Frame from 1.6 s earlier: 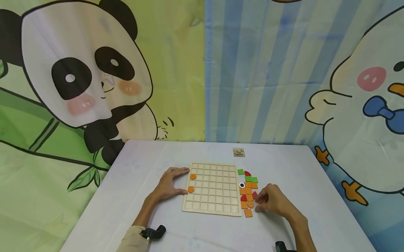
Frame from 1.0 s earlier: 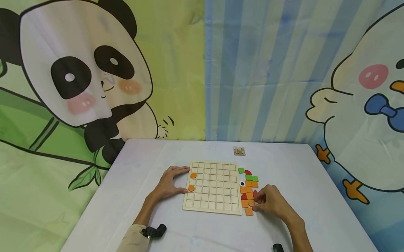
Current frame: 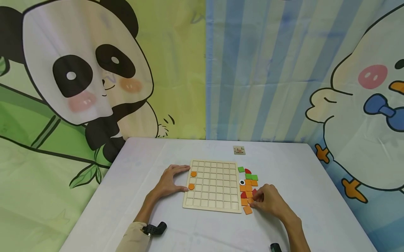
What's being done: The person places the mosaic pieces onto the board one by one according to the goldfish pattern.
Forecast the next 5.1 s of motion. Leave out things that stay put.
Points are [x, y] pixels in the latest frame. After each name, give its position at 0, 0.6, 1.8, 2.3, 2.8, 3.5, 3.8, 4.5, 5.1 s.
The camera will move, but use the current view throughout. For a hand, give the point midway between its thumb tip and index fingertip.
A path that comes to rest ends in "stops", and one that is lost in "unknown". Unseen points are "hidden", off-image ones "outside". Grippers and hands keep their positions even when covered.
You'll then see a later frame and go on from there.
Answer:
orange round mosaic piece: [251, 201] [251, 201] [251, 200] [248, 199] [243, 198] [233, 197] [229, 197] [218, 197] [213, 196]
right hand: [250, 205] [251, 205] [249, 202] [247, 202] [242, 200] [231, 199] [227, 200] [215, 200] [210, 199]

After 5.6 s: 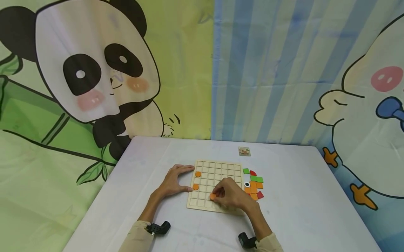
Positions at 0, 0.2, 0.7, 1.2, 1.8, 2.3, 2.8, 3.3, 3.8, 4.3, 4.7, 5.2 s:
orange round mosaic piece: [213, 197] [212, 197] [209, 196] [206, 195] [204, 194] stops
right hand: [211, 199] [210, 199] [207, 198] [204, 197] [202, 196] [200, 197] [200, 197] [200, 196] [200, 196] [202, 195] [203, 196] [206, 195]

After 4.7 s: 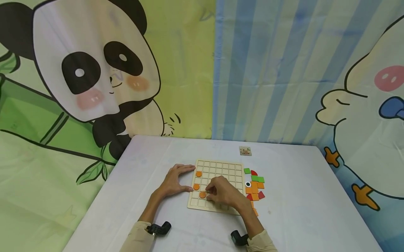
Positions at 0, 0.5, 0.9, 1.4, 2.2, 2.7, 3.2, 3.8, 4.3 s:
right hand: [204, 196] [207, 196] [210, 195] [215, 195] [226, 195] [228, 194] [232, 193] [239, 193] [243, 194]

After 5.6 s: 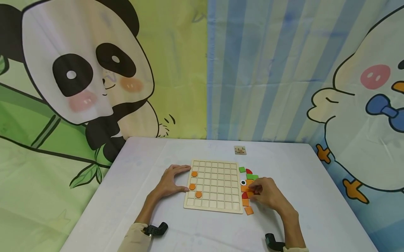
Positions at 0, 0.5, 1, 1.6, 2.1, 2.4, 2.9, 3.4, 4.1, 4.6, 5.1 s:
red quarter-circle mosaic piece: hidden [257, 194] [257, 194] [257, 194] [257, 194] [257, 194] [257, 194] [257, 193] [258, 193] [254, 194] [248, 194]

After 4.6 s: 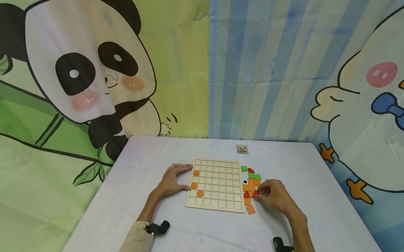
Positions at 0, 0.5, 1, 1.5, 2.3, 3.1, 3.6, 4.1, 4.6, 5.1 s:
red quarter-circle mosaic piece: [256, 193] [250, 193] [243, 193] [238, 194] [231, 195] [225, 194] [217, 193] [213, 193] [210, 191] [209, 192]
right hand: [254, 196] [248, 196] [242, 196] [236, 198] [229, 198] [222, 197] [215, 196] [211, 197] [208, 192] [207, 194]

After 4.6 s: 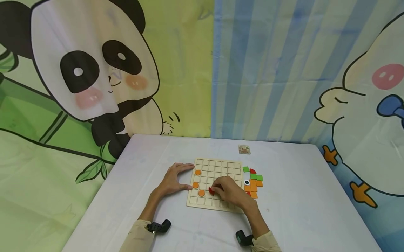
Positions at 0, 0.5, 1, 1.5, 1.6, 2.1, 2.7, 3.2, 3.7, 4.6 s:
right hand: [210, 192] [208, 194] [210, 194] [206, 195] [206, 195] [207, 195] [214, 194] [223, 191] [230, 188] [242, 184]

